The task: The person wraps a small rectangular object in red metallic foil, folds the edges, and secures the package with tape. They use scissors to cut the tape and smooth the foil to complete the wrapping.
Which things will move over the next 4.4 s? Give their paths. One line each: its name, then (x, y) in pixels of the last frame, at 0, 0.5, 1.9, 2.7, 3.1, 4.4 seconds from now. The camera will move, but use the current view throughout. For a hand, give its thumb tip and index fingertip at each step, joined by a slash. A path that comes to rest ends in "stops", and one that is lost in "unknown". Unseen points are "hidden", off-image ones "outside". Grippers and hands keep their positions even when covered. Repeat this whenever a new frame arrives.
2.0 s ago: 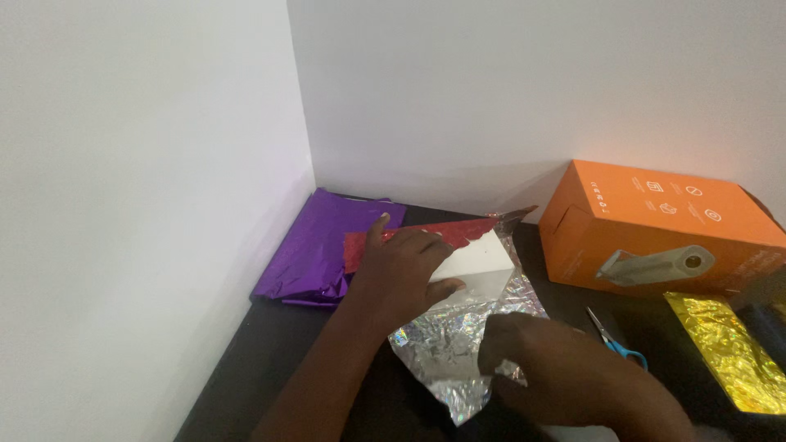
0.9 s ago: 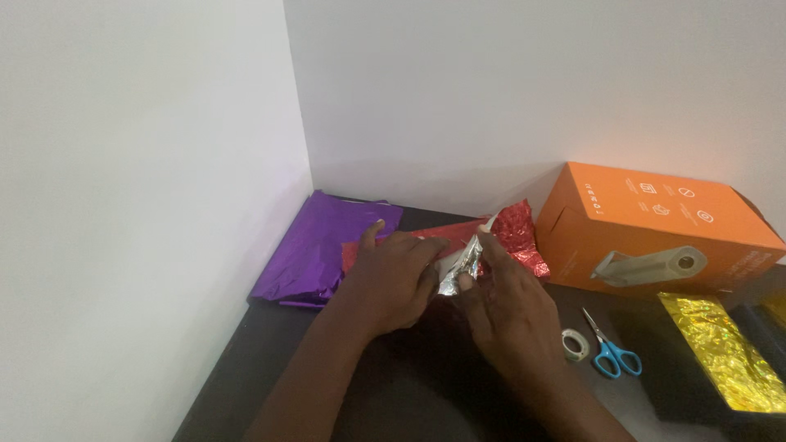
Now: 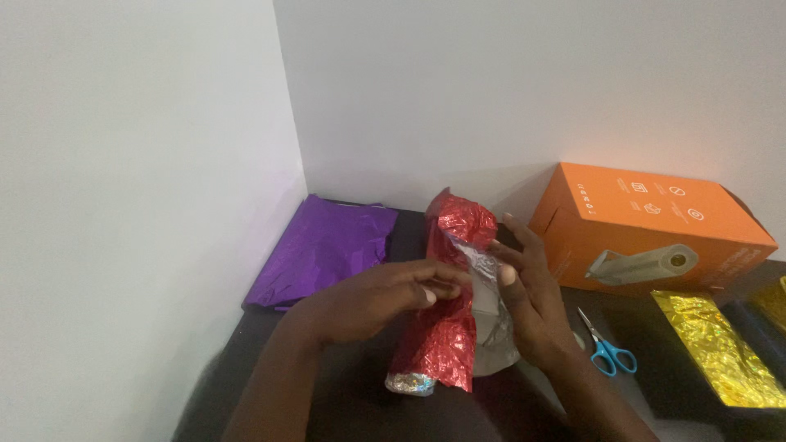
white box with red foil wrapping: (451, 295) (462, 303) (465, 275) (465, 279) (462, 276) (459, 262)
left hand: (429, 299)/(467, 282) (448, 305)/(466, 299) (484, 299)/(492, 286) (409, 245)/(392, 211) (397, 228)/(391, 205) (422, 282)/(417, 254)
right hand: (506, 266)/(513, 222) (496, 277)/(500, 223) (500, 303)/(482, 239) (512, 300)/(474, 261) (512, 318)/(470, 283) (542, 253)/(565, 238)

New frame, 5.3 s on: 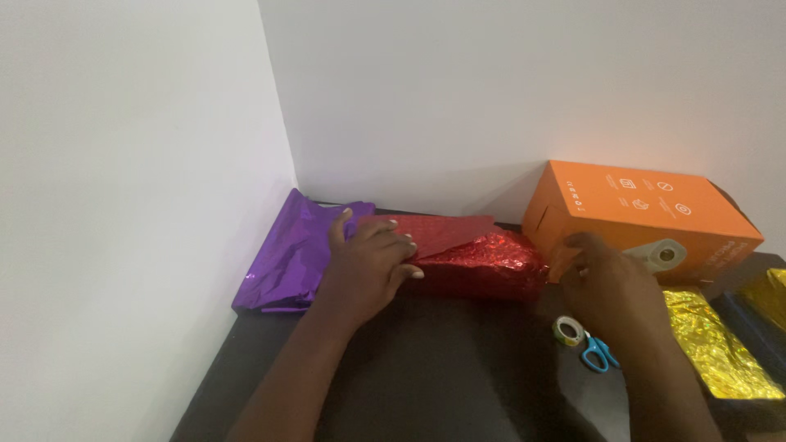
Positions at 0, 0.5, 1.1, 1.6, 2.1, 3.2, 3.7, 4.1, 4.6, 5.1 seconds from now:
small yellow-green tape roll: (567, 330) (567, 330) (567, 330) (567, 330) (567, 330) (567, 330) (541, 302) (518, 278) (488, 247) (492, 234)
left hand: (420, 273)/(410, 252) (428, 276)/(418, 256) (426, 272)/(412, 255) (432, 274)/(418, 256) (434, 275)/(420, 260) (439, 263)/(424, 250) (447, 265)/(437, 260) (447, 264)/(441, 259) (449, 271)/(447, 266) (449, 269)/(446, 268)
right hand: (568, 268)/(570, 243) (510, 250)/(502, 234) (513, 259)/(509, 231) (517, 268)/(504, 252) (470, 277)/(467, 247) (474, 291)/(470, 256) (497, 263)/(516, 254) (544, 343)/(560, 314) (488, 272)/(487, 265) (472, 268)/(475, 239)

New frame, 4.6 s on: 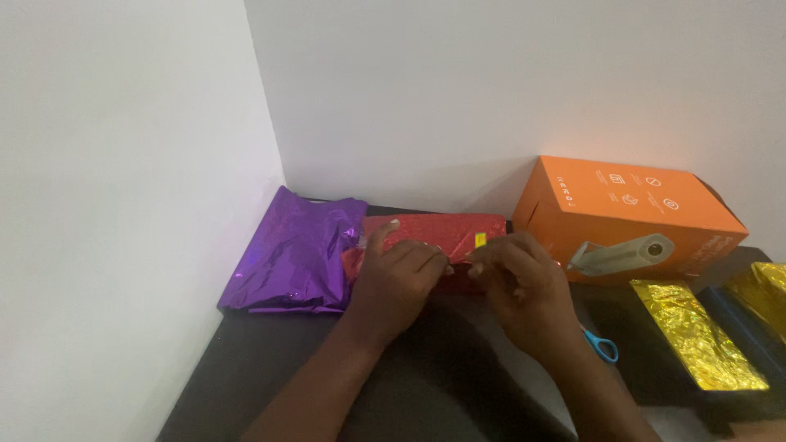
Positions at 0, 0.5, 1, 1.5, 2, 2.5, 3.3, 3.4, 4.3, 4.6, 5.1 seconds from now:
small yellow-green tape roll: (481, 244) (485, 231) (485, 222) (488, 212) (493, 216) (498, 212) (460, 223) (459, 220) (454, 235) (467, 239) (468, 235)
left hand: (442, 269)/(440, 264) (442, 267)/(438, 266) (433, 264)/(437, 261) (429, 262)/(435, 264) (444, 265)/(438, 267) (445, 267)/(441, 255) (441, 254)/(437, 220) (437, 240)/(437, 215) (454, 244)/(454, 235) (452, 242)/(457, 241) (461, 241)/(466, 243)
right hand: (481, 269)/(480, 263) (464, 266)/(467, 236) (462, 245)/(467, 219) (459, 242)/(467, 211) (465, 244)/(475, 211) (473, 239)/(479, 209) (453, 245)/(466, 225) (460, 243)/(477, 219) (463, 249)/(466, 224) (477, 247)/(473, 219) (472, 247)/(468, 220)

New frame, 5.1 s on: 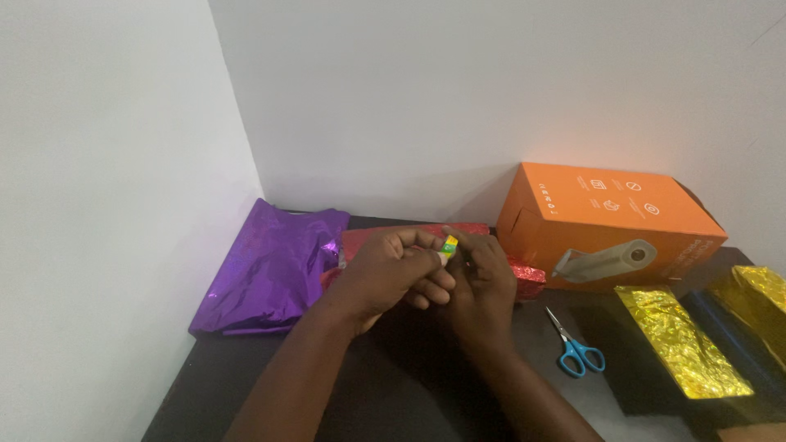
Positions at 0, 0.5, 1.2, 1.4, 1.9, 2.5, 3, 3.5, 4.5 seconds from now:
small yellow-green tape roll: (447, 248) (446, 248) (449, 244) (451, 244) (452, 242) (443, 245) (442, 246) (440, 249) (473, 238)
left hand: (441, 254)/(447, 255) (442, 254)/(445, 257) (439, 253)/(447, 253) (440, 257)/(449, 251) (442, 254)/(453, 251) (423, 224)/(422, 215) (421, 256)/(431, 241) (431, 262)/(430, 236) (424, 278)/(426, 266)
right hand: (453, 259)/(448, 231) (450, 256)/(454, 232) (450, 251)/(452, 236) (453, 248)/(450, 243) (454, 249)/(450, 254) (448, 245)/(443, 249) (445, 245)/(442, 247) (444, 245)/(443, 248) (477, 238)/(480, 242)

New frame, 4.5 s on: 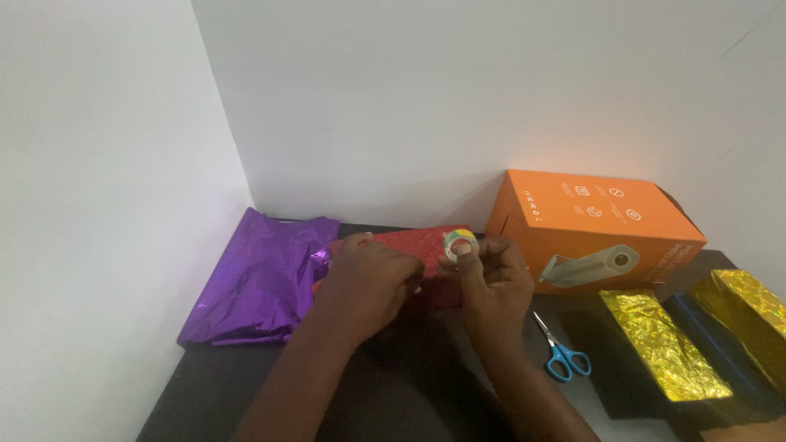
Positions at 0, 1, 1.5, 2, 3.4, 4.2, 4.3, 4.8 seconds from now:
white box with red foil wrapping: (424, 263) (406, 260) stops
small yellow-green tape roll: (461, 246) (435, 268) (435, 274) (437, 293) (404, 278) (394, 269) stops
blue-handled scissors: (561, 351) (561, 351) (561, 351) (561, 351) (561, 351) (540, 349) (537, 327) (441, 274)
left hand: (413, 286)/(416, 273) (414, 281)/(409, 267) (414, 281)/(414, 275) (411, 286)/(414, 278) (415, 280)/(401, 277) (406, 276)/(390, 275) stops
right hand: (465, 245)/(468, 250) (429, 271)/(454, 270) (429, 276)/(452, 273) (418, 296)/(433, 273) (425, 300)/(448, 284) (537, 339)/(540, 340) (532, 318)/(535, 312) (419, 286)/(446, 261)

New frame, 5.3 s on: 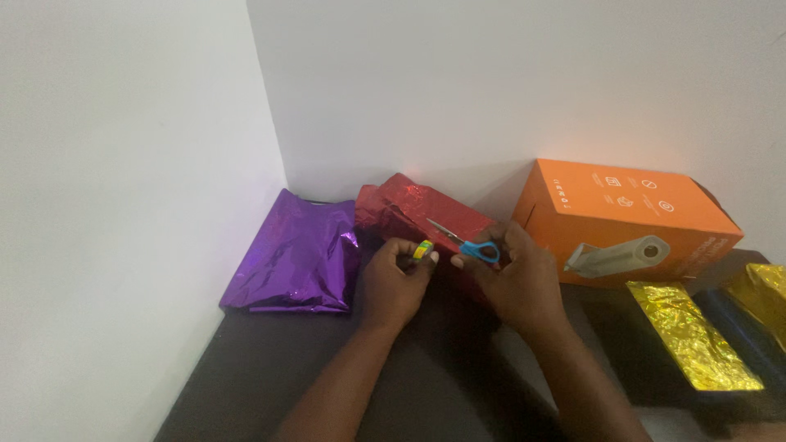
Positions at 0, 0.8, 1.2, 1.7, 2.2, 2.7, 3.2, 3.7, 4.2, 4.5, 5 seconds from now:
small yellow-green tape roll: (422, 250) (424, 252) (422, 251) (425, 250) (422, 254) (420, 254) (421, 255) (421, 255) (429, 269) (437, 276) (436, 263)
blue-handled scissors: (468, 246) (465, 237) (451, 252) (455, 251) (465, 251) (466, 251) (463, 251) (459, 251) (495, 248) (501, 249) (545, 242)
left hand: (433, 254)/(419, 254) (433, 257)/(421, 254) (430, 253)/(418, 250) (427, 259)/(415, 255) (426, 260)/(412, 257) (428, 260)/(414, 257) (428, 259)/(412, 259) (427, 262)/(412, 260) (433, 270)/(428, 238) (438, 275)/(439, 261) (436, 260)/(436, 251)
right hand: (460, 258)/(486, 246) (460, 247)/(470, 233) (451, 257)/(456, 247) (453, 256)/(459, 249) (456, 254)/(465, 246) (454, 254)/(466, 249) (452, 255)/(462, 249) (451, 255)/(457, 249) (485, 243)/(494, 251) (489, 243)/(498, 247) (540, 236)/(545, 237)

